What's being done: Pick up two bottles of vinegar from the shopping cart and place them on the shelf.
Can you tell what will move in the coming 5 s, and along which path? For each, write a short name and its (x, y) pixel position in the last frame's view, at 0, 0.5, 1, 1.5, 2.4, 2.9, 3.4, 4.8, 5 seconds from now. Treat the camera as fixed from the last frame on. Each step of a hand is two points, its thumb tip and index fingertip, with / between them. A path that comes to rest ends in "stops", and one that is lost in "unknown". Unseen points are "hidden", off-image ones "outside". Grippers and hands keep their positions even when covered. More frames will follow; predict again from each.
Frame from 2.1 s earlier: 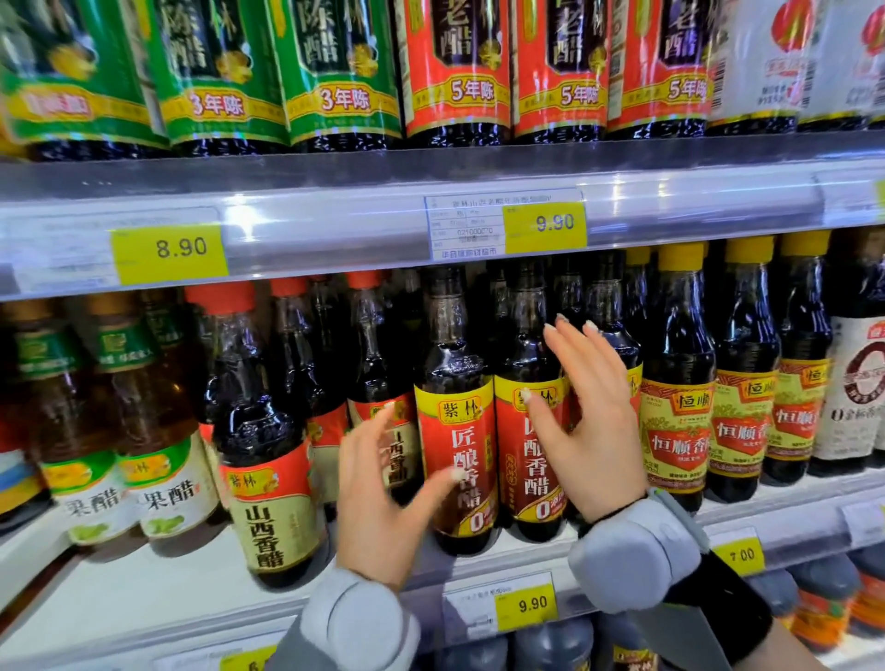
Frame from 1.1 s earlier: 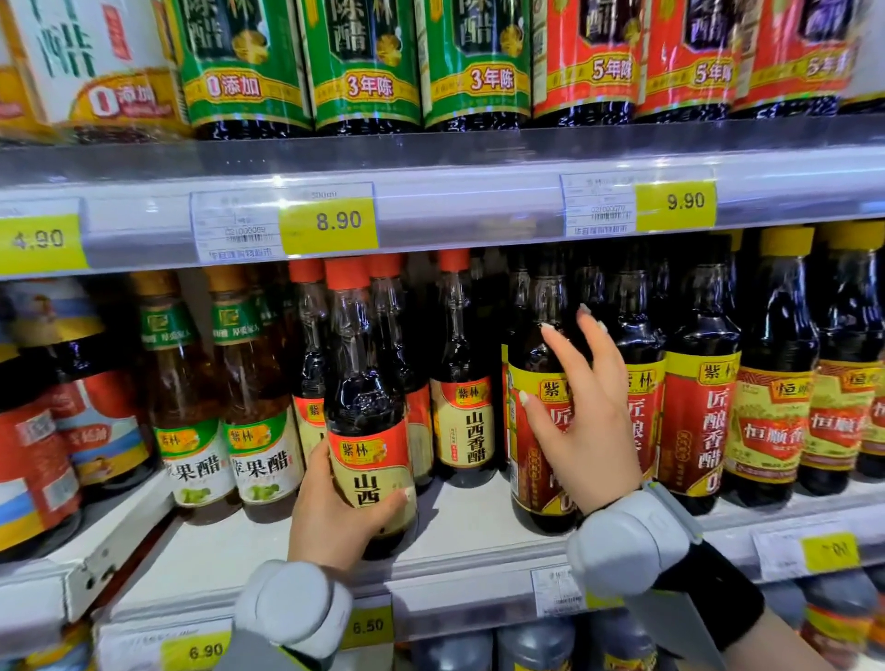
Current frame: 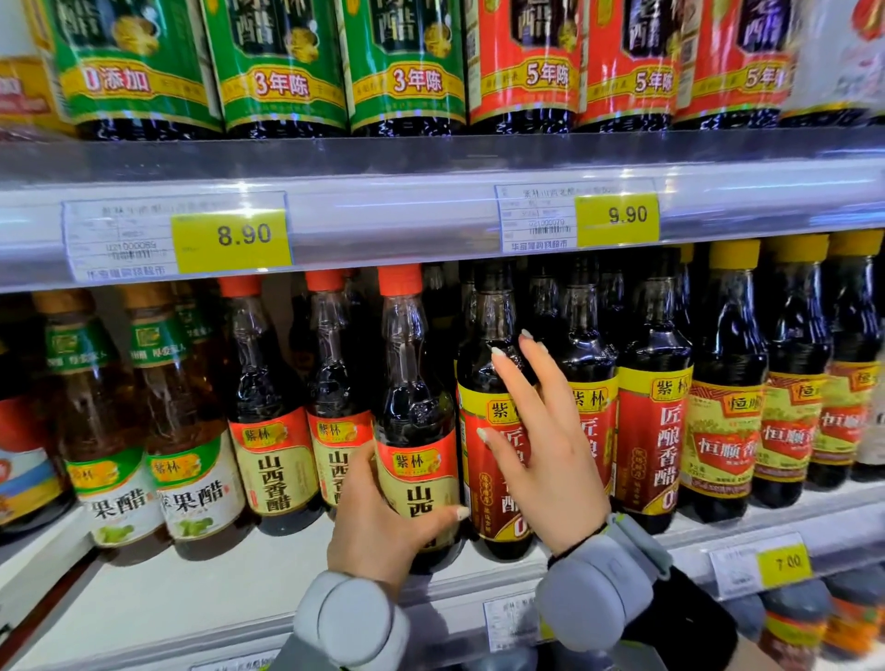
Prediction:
left hand: (470, 513)/(398, 441) (470, 533)/(402, 436) (464, 535)/(401, 437) (468, 537)/(407, 440) (532, 639)/(444, 519) outside unknown
right hand: (482, 418)/(486, 345) (480, 424)/(486, 345) (480, 424)/(486, 346) (477, 431)/(486, 347) (656, 611)/(683, 513) outside unknown

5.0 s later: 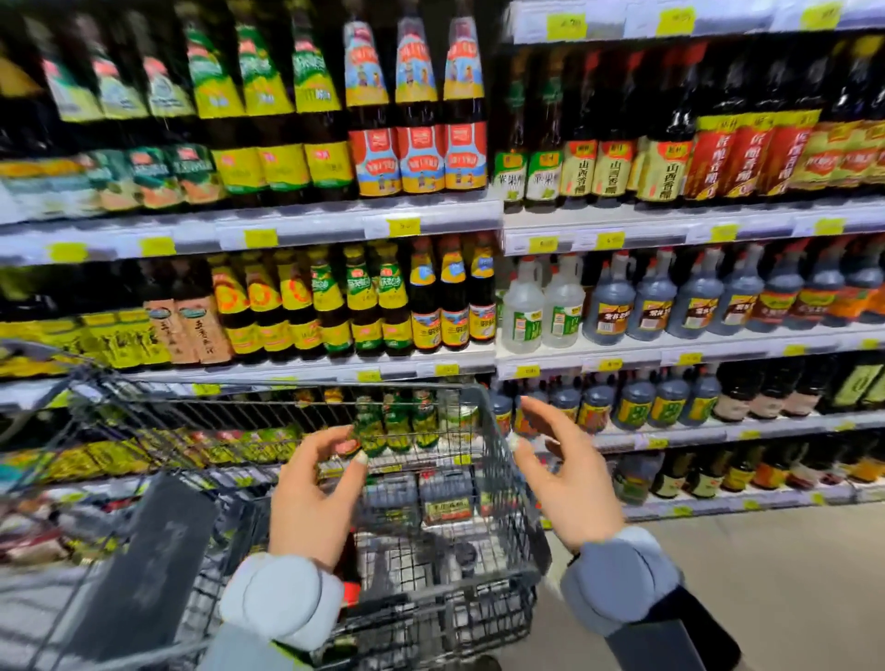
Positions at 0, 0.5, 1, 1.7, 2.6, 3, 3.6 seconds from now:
dark vinegar bottle with red cap: hidden (302, 599) (302, 599) (302, 599) (307, 607) (308, 615) (320, 611)
dark vinegar bottle with red cap: hidden (340, 588) (340, 588) (340, 588) (340, 587) (344, 597) (379, 586)
left hand: (366, 452)/(362, 431) (325, 476)/(314, 451) (275, 465)/(262, 459) (264, 517)/(269, 507) (302, 614)/(296, 584) (306, 624)/(298, 589) (328, 617)/(307, 587)
right hand: (509, 433)/(510, 391) (447, 449)/(444, 413) (380, 460)/(382, 432) (325, 507)/(333, 487) (331, 593)/(359, 574) (319, 608)/(364, 580) (356, 602)/(393, 571)

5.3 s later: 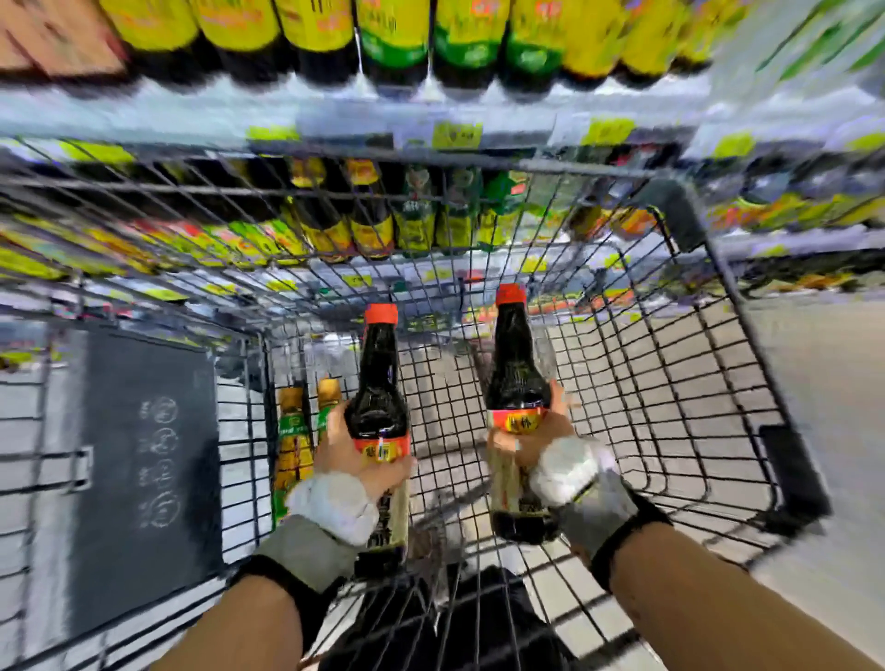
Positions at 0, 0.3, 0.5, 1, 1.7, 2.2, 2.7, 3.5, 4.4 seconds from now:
dark vinegar bottle with red cap: (379, 440) (377, 406) (392, 362) hidden hidden hidden hidden hidden hidden
dark vinegar bottle with red cap: (519, 415) (557, 391) (637, 359) hidden hidden hidden hidden hidden hidden
left hand: (413, 460)/(361, 400) (424, 435)/(372, 334) (461, 402)/(379, 239) unknown
right hand: (491, 438)/(526, 394) (495, 434)/(557, 338) (551, 398)/(643, 259) unknown

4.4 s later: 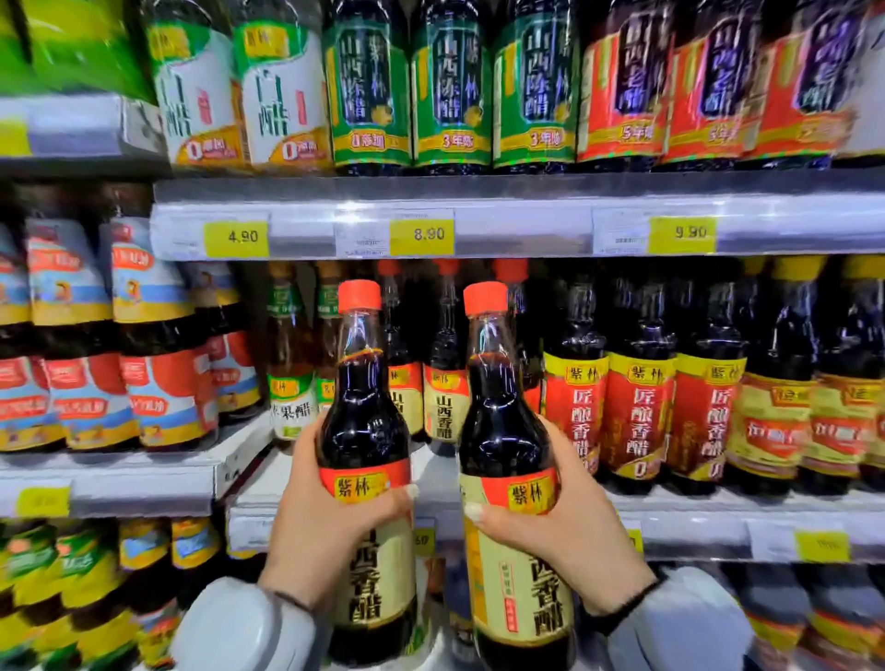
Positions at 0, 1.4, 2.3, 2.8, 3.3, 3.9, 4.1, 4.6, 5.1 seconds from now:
dark vinegar bottle with red cap: (365, 477) (337, 371) (341, 384) (354, 393) (354, 390) (350, 384) stops
dark vinegar bottle with red cap: (507, 477) (434, 377) (436, 390) (435, 393) (433, 389) (443, 384) stops
left hand: (424, 489)/(353, 405) (383, 394)/(332, 322) (387, 421)/(338, 346) (389, 427)/(341, 364) (395, 421)/(337, 353) (404, 405)/(370, 346) (446, 405)/(418, 333) (459, 429)/(420, 347) (468, 430)/(440, 353)
right hand: (467, 533)/(496, 413) (386, 391)/(440, 324) (391, 414)/(438, 348) (390, 416)/(441, 348) (408, 414)/(455, 348) (447, 409)/(462, 362) (471, 397)/(484, 347) (503, 382)/(516, 333) (504, 388)/(514, 338)

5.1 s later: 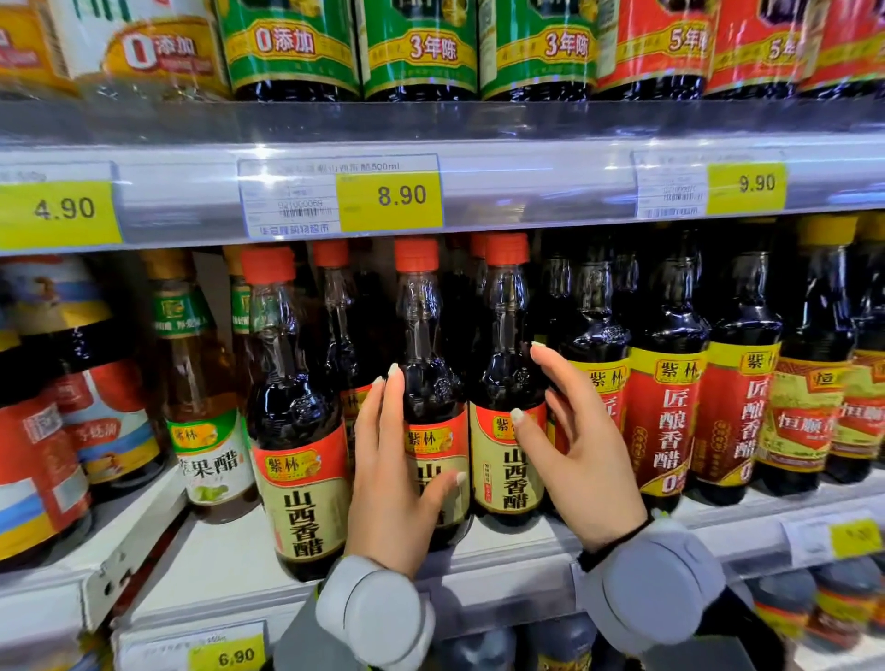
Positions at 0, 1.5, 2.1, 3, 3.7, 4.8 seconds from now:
dark vinegar bottle with red cap: (296, 432) (321, 429) (342, 419) (345, 416) (332, 411) (332, 411)
left hand: (459, 466)/(418, 372) (357, 511)/(308, 428) (374, 509)/(329, 413) (372, 500)/(299, 414) (486, 643)/(393, 540) unknown
right hand: (508, 410)/(524, 344) (412, 437)/(416, 370) (428, 437)/(428, 367) (445, 454)/(446, 388) (626, 581)/(653, 527) unknown

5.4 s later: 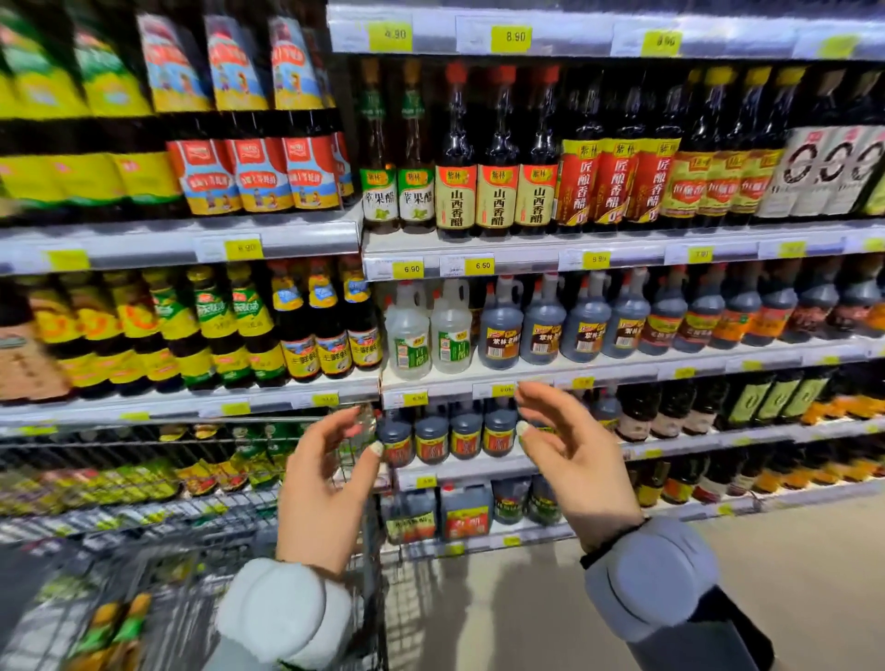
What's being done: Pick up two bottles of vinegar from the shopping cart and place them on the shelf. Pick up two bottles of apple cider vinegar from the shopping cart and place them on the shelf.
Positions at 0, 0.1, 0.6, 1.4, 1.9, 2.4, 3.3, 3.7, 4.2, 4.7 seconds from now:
golden apple cider vinegar bottle: (91, 643) (91, 643) (91, 643) (91, 643) (91, 643) (91, 643) outside outside outside outside
golden apple cider vinegar bottle: (126, 639) (126, 639) (126, 639) (126, 639) (126, 639) (126, 639) outside outside outside (185, 656)
left hand: (381, 445)/(370, 409) (359, 454)/(345, 415) (2, 519)/outside outside outside (32, 599)/(46, 587) outside/(64, 670) outside outside outside
right hand: (517, 422)/(519, 388) (501, 428)/(500, 396) (203, 496)/(181, 455) (61, 528)/(47, 493) (135, 508)/(143, 490) (136, 562)/(132, 559) outside outside outside outside/(211, 649)

